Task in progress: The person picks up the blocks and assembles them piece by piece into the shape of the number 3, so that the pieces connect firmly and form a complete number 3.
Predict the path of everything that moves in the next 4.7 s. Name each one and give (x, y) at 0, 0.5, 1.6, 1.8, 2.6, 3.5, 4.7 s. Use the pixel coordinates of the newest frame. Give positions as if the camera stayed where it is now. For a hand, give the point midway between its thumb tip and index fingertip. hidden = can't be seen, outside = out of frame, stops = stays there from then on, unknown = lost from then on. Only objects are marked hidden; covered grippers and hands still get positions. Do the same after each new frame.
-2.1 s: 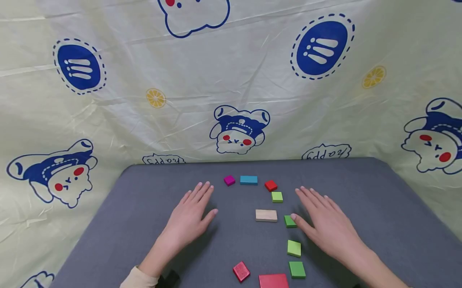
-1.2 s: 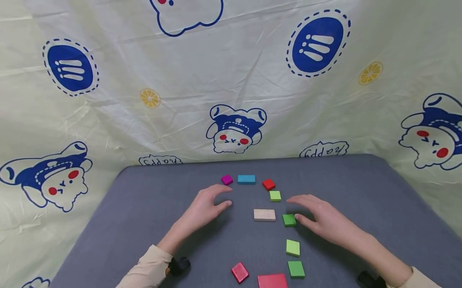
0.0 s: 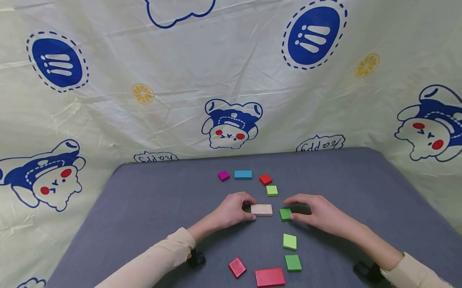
natural wood rectangular block: (261, 210) (259, 210) (230, 211) stops
dark green square block: (286, 214) (286, 214) (286, 214) (286, 214) (285, 214) (251, 209) (246, 211)
left hand: (264, 209) (264, 208) (235, 211) stops
right hand: (294, 209) (295, 209) (294, 209) (294, 210) (292, 213) (260, 208) (267, 196)

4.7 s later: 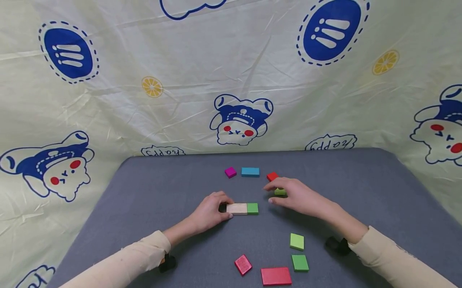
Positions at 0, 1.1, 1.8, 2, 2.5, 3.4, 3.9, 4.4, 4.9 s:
light green square block: (279, 192) (278, 189) (261, 194) (256, 196) (255, 198) stops
right hand: (275, 195) (288, 189) (270, 194) (267, 196) (264, 198) (263, 197) (262, 198) (267, 193) (278, 205)

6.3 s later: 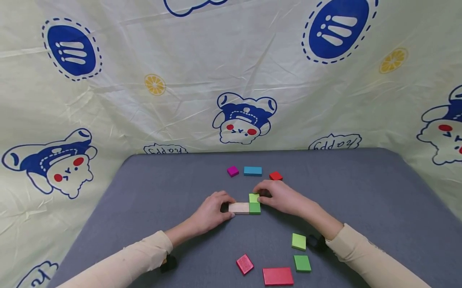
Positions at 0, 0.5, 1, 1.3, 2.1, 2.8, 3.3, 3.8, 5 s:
light green square block: (299, 241) (299, 241) (299, 241) (299, 241) (298, 241) (294, 237) (279, 230) (265, 223) (259, 220)
right hand: (263, 196) (269, 194) (287, 207) (294, 218) (304, 240) (301, 237) (287, 229) (274, 223) (269, 220)

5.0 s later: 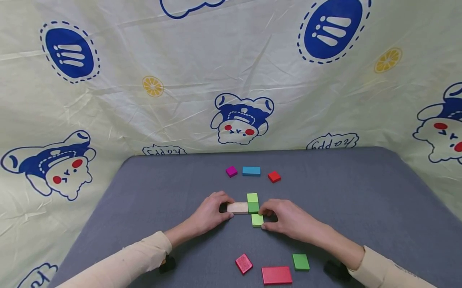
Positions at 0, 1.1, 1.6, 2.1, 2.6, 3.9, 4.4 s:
right hand: (267, 220) (265, 218) (265, 215) (264, 215) (266, 213) (295, 240) (307, 258)

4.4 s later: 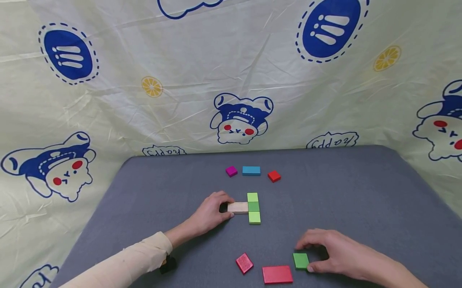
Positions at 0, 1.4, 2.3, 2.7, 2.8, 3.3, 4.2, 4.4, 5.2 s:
dark green square block: (301, 261) (275, 244) (258, 234) (257, 233) (257, 233) (255, 231) stops
right hand: (307, 257) (284, 244) (267, 234) (266, 235) (266, 234) (265, 232) (264, 231) (264, 230) (268, 224)

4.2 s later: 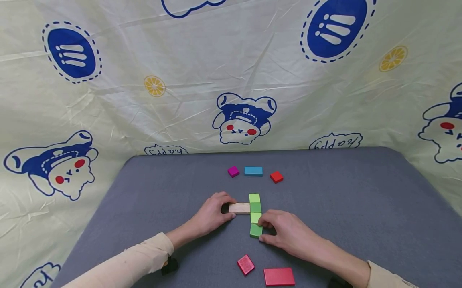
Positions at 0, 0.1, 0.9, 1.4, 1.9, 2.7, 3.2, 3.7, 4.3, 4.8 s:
right hand: (266, 232) (266, 232) (270, 225) (269, 212) (264, 211) stops

